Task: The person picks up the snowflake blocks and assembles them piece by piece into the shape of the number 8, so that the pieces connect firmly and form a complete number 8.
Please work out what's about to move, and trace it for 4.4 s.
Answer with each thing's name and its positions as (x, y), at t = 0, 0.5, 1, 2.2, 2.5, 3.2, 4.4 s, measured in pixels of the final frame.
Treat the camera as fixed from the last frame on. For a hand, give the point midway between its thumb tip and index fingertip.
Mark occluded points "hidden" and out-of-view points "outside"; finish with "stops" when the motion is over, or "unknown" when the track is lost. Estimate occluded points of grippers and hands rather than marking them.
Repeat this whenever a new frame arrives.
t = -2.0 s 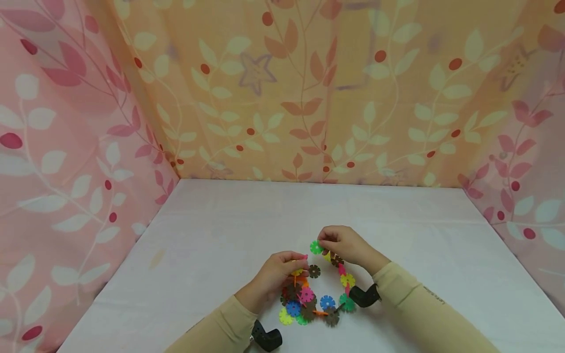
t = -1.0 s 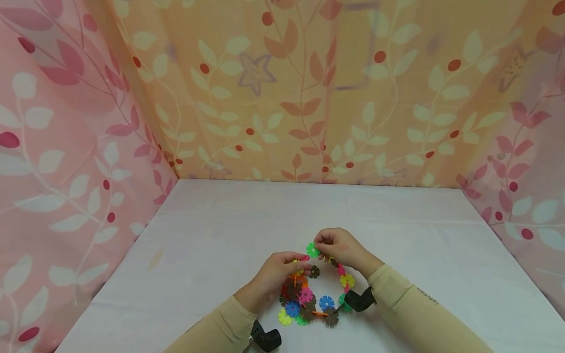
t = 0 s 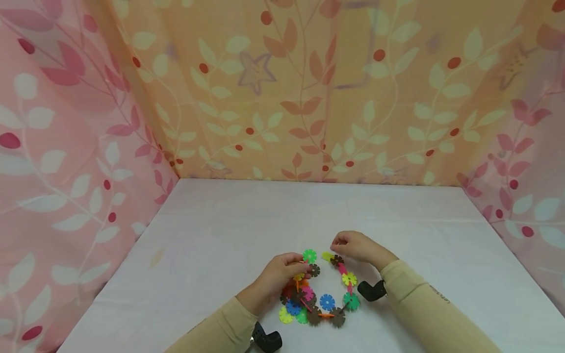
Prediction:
ring of linked multicolored snowflake blocks: (324, 295) (322, 292) (320, 292) (317, 295) (317, 294) (310, 303) (306, 303)
green snowflake block: (309, 256) (311, 257) (310, 257) (309, 261) (310, 259) (308, 269) (305, 267)
right hand: (330, 249) (324, 264) (321, 265) (319, 269) (319, 268) (317, 264) (317, 263)

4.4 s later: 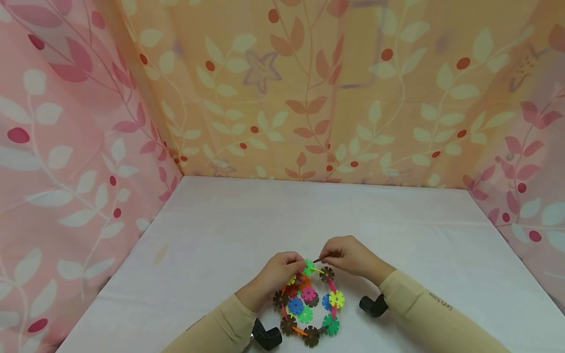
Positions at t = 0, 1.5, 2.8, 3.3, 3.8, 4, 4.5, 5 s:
green snowflake block: (308, 267) (307, 270) (305, 275) (305, 276) (307, 281) (305, 281) (295, 281) (293, 282)
blue snowflake block: (328, 302) (328, 302) (322, 255) (320, 258) (319, 263) (317, 261) (307, 260) (303, 262)
pink snowflake block: (308, 293) (308, 293) (308, 293) (308, 293) (308, 293) (308, 293) (308, 293) (311, 276)
right hand: (321, 263) (331, 283) (322, 256) (318, 258) (316, 263) (315, 258) (317, 296) (313, 295)

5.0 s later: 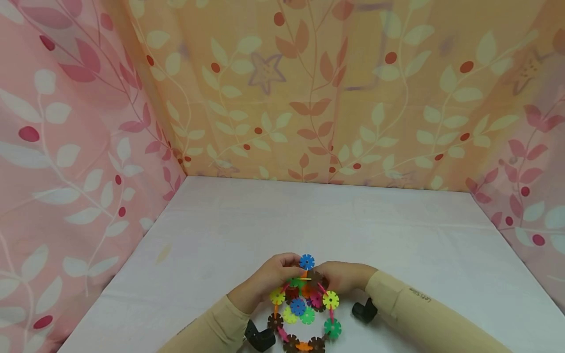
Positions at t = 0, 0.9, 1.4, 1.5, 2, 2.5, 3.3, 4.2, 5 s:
ring of linked multicolored snowflake blocks: (305, 312) (319, 306) (321, 308) (323, 310) (326, 307) (334, 312) (340, 307) (366, 307) (373, 311)
green snowflake block: (296, 282) (305, 279) (306, 287) (307, 290) (312, 289) (320, 295) (316, 289) (345, 286) (348, 292)
blue snowflake block: (306, 262) (313, 256) (316, 262) (316, 264) (317, 262) (322, 267) (317, 264) (343, 265) (341, 274)
pink snowflake block: (314, 277) (321, 242) (319, 245) (319, 246) (316, 249) (317, 255) (311, 257) (336, 254) (333, 262)
orange snowflake block: hidden hidden hidden hidden hidden (308, 291) (308, 291) (311, 289) (314, 272)
orange snowflake block: hidden hidden hidden hidden hidden hidden hidden (304, 274) (305, 255)
left hand: (305, 271) (316, 260) (319, 265) (319, 266) (319, 266) (324, 272) (319, 266) (323, 321) (292, 317)
right hand: (316, 295) (318, 241) (316, 244) (316, 245) (313, 248) (314, 257) (315, 254) (333, 259) (330, 268)

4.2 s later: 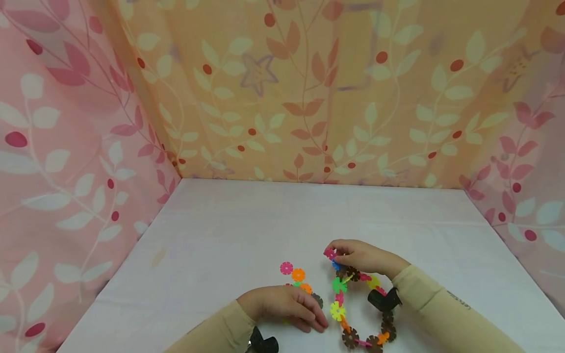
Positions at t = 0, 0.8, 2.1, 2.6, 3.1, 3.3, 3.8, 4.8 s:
blue snowflake block: (337, 265) (335, 273) (332, 274) (330, 272) (328, 273) (329, 273) hidden hidden
pink snowflake block: (330, 254) (328, 262) (322, 266) (321, 265) (319, 264) stops
yellow snowflake block: hidden (288, 316) (308, 262) stops
orange snowflake block: (305, 289) (310, 272) stops
orange snowflake block: (298, 275) (300, 256) stops
left hand: (318, 321) (287, 318) (305, 263) stops
right hand: (328, 259) (325, 268) (324, 274) (322, 274) (320, 271) (319, 270) (319, 272) (316, 274)

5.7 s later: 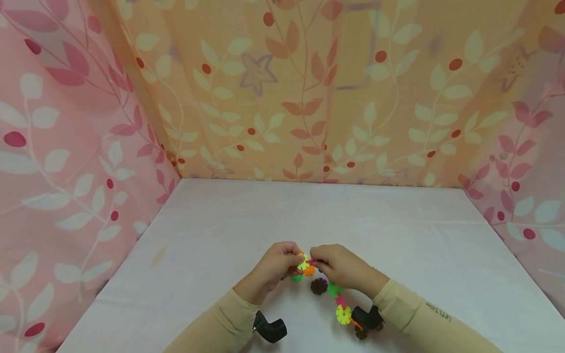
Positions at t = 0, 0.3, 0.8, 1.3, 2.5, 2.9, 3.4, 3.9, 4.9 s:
pink snowflake block: (313, 262) (314, 263) (322, 256) (324, 256) stops
yellow snowflake block: (304, 261) (305, 262) (312, 255) (314, 254) (316, 253) stops
pink snowflake block: hidden hidden hidden hidden (281, 260) (302, 254) (305, 251) stops
blue snowflake block: hidden hidden (293, 270) (302, 259) stops
green snowflake block: (297, 277) (297, 277) (297, 277) (296, 273) (278, 286) stops
left hand: (303, 262) (303, 258) (295, 278) (297, 279) (281, 264) (299, 259) (304, 257) (307, 256) (287, 261)
right hand: (314, 269) (314, 270) (310, 254) (309, 258) (313, 256) (312, 255) (314, 253) (314, 253) (309, 253)

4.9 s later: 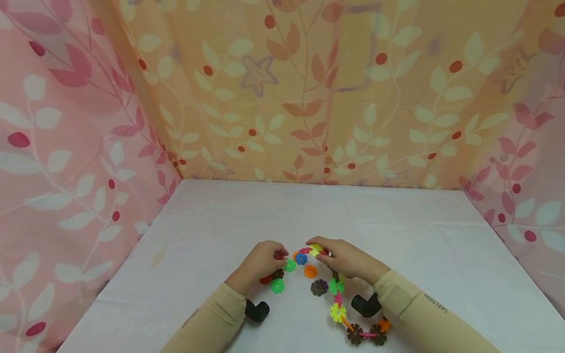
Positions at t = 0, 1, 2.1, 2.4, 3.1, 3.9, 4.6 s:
yellow snowflake block: (315, 250) (324, 248) (325, 250) stops
pink snowflake block: (305, 251) (312, 251) (313, 252) (313, 253) (313, 253) (320, 251) (320, 252)
green snowflake block: (290, 266) (302, 254) (301, 252) (302, 253) (303, 254) (309, 252) (309, 253)
left hand: (288, 262) (299, 255) (299, 253) (300, 254) (300, 256) (275, 274) (278, 278)

